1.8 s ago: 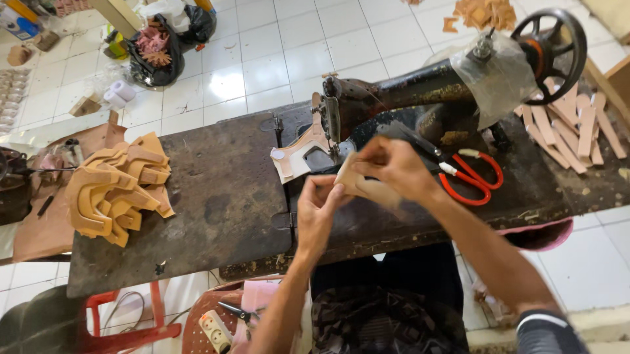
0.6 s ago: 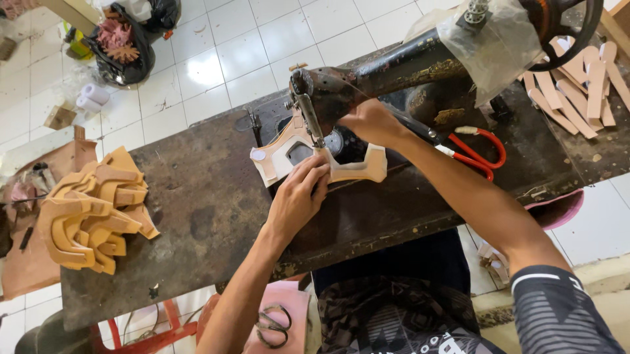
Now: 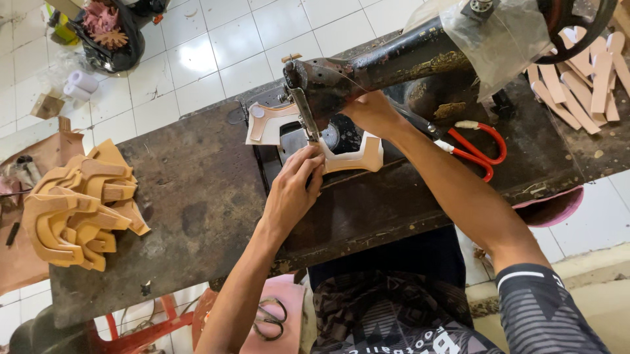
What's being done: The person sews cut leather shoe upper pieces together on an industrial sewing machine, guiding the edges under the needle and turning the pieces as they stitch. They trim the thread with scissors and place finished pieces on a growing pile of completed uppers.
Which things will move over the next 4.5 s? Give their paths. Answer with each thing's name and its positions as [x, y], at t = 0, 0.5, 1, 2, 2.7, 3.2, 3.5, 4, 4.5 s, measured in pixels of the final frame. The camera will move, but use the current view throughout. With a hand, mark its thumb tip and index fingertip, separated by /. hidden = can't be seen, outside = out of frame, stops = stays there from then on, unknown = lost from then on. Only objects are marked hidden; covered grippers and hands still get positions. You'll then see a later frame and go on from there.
tan leather upper with strap and white dot: [270, 116] [270, 116] [270, 116] [275, 95] [361, 169] outside [570, 271] [559, 271] hidden
tan U-shaped leather upper with white lining: [352, 160] [348, 154] [349, 148] [348, 143] stops
red-handled scissors: [448, 139] [448, 139] [448, 139] [368, 146] [440, 143] stops
left hand: [322, 167]/[322, 159] [319, 162]/[316, 154] [309, 154]/[308, 146] [301, 98]/[295, 80] [328, 161]/[319, 169] [412, 181]/[409, 168] [401, 175]/[397, 169] [398, 173]/[392, 169] [392, 189]/[389, 184]
right hand: [328, 103]/[331, 91] [345, 102]/[339, 109] [403, 142]/[405, 127] [347, 162]/[380, 148] [381, 195]/[387, 170] [521, 216]/[524, 217] [526, 252]/[519, 260] [518, 258]/[509, 278] [420, 235]/[418, 231]

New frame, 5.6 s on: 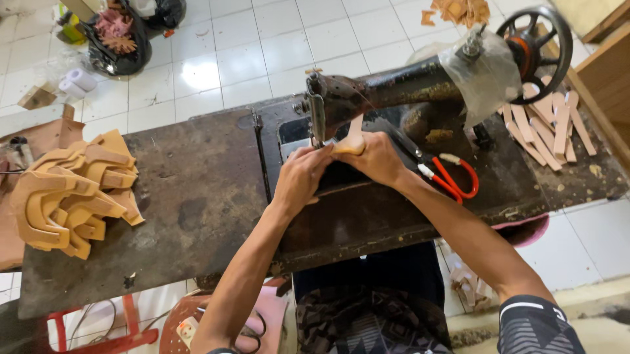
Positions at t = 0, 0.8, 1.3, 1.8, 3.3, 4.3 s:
tan U-shaped leather upper with white lining: [345, 147] [346, 146] [345, 148] [343, 159] [333, 169] [327, 159]
left hand: [325, 163]/[329, 144] [331, 154]/[332, 137] [333, 156]/[331, 145] [335, 177]/[336, 160] [319, 185]/[321, 171] [317, 187]/[324, 169]
right hand: [336, 155]/[337, 145] [330, 154]/[338, 144] [330, 154]/[337, 147] [354, 171]/[355, 161] [348, 190]/[348, 180] [341, 185]/[336, 178]

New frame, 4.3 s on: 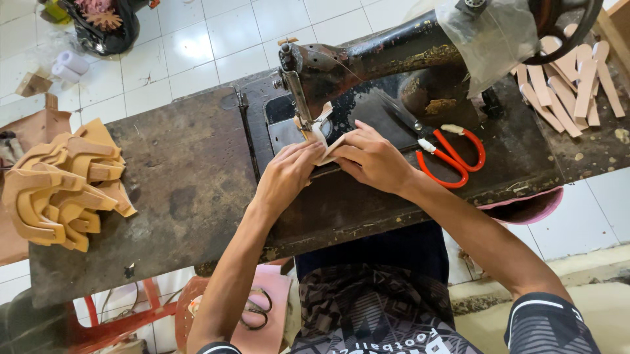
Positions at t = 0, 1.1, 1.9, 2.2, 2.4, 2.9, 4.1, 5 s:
tan U-shaped leather upper with white lining: [319, 138] [321, 141] [320, 139] [321, 134] [320, 133] [324, 120] [310, 136] [302, 141]
left hand: [314, 166]/[320, 146] [320, 173]/[320, 156] [313, 168]/[321, 149] [308, 162]/[319, 143] [305, 158]/[317, 143] [294, 152]/[306, 140] [303, 140]/[297, 118] [315, 153]/[302, 148]
right hand: [339, 162]/[333, 156] [345, 165]/[342, 157] [343, 161]/[338, 150] [342, 160]/[336, 148] [341, 159]/[335, 147] [336, 167]/[324, 156] [318, 104]/[315, 106] [322, 106]/[313, 108]

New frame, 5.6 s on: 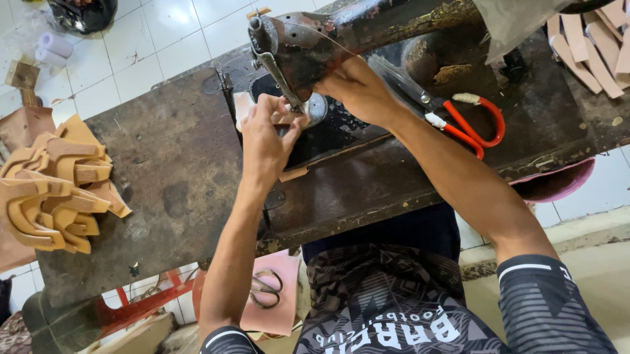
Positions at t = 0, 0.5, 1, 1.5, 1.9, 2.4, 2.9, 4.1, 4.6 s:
tan U-shaped leather upper with white lining: [280, 114] [268, 108] [266, 109] [260, 107] [261, 105] [278, 137] stops
narrow tan leather strap: hidden hidden hidden hidden hidden hidden hidden [562, 64] [343, 148]
small white round patch: hidden hidden hidden hidden hidden hidden hidden [580, 27] [344, 124]
left hand: [301, 119]/[281, 111] [295, 117]/[284, 114] [252, 107]/[231, 92] [241, 104]/[227, 92] [243, 103]/[225, 88] [272, 155]/[256, 133] [340, 146]/[340, 131] [339, 145]/[336, 130] [340, 140]/[334, 131]
right hand: [317, 79]/[313, 86] [316, 75]/[302, 73] [320, 74]/[304, 66] [325, 67]/[321, 84] [323, 61]/[307, 25] [353, 108]/[346, 94] [577, 60]/[582, 48] [544, 100]/[538, 93] [355, 149]/[358, 134]

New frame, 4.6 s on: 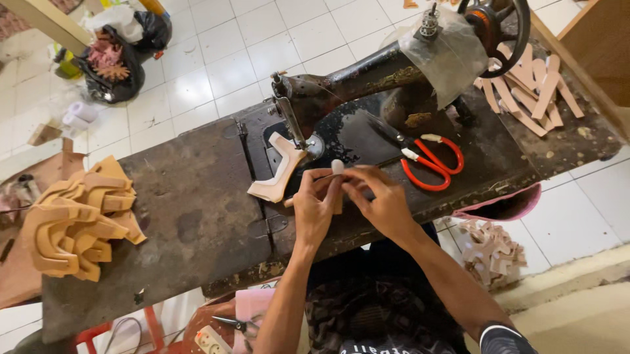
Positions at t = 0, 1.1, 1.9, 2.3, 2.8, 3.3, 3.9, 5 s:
narrow tan leather strap: [338, 187] [336, 209] [337, 213] [342, 206] [341, 213] [332, 210] [334, 209] [352, 163]
small white round patch: [338, 166] [338, 183] [337, 188] [332, 183] [345, 174] [349, 186] hidden hidden
left hand: [335, 180]/[330, 173] [339, 189]/[337, 191] [336, 194]/[338, 192] [332, 189]/[331, 173] [330, 196]/[328, 196] [330, 187]/[324, 184] [324, 189]/[322, 188] [311, 176]/[311, 157]
right hand: [348, 187]/[350, 174] [338, 194]/[347, 184] [343, 187]/[347, 181] [340, 193]/[340, 182] [353, 177]/[351, 169] [354, 188]/[355, 181] [399, 271]/[400, 260] [350, 160]/[350, 155]

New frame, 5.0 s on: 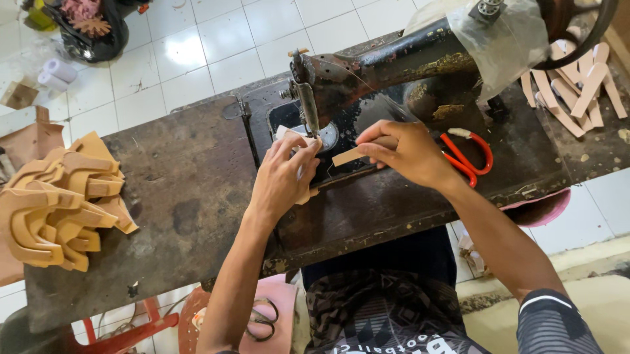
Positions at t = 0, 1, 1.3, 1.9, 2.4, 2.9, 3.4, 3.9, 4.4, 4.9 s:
tan U-shaped leather upper with white lining: [296, 149] [298, 143] [297, 141] [296, 140] [296, 141] [296, 141] [294, 138] stops
narrow tan leather strap: [362, 151] [347, 145] [345, 143] [340, 136] [336, 141] [335, 140] [340, 135] stops
left hand: [316, 163]/[318, 143] [314, 159]/[307, 156] [310, 161]/[305, 158] [313, 162]/[312, 151] [315, 167]/[312, 161] [315, 166]/[313, 155] [312, 166]/[316, 140] [312, 166]/[314, 140] [308, 162]/[314, 142] [309, 163]/[314, 146]
right hand: [361, 149]/[361, 143] [346, 142]/[349, 142] [346, 139]/[349, 138] [342, 132]/[345, 131] [335, 138]/[340, 135] [332, 137]/[337, 133] [556, 2]/[550, 11] [598, 17]/[588, 13] [330, 105]/[324, 94] [343, 144]/[338, 135]

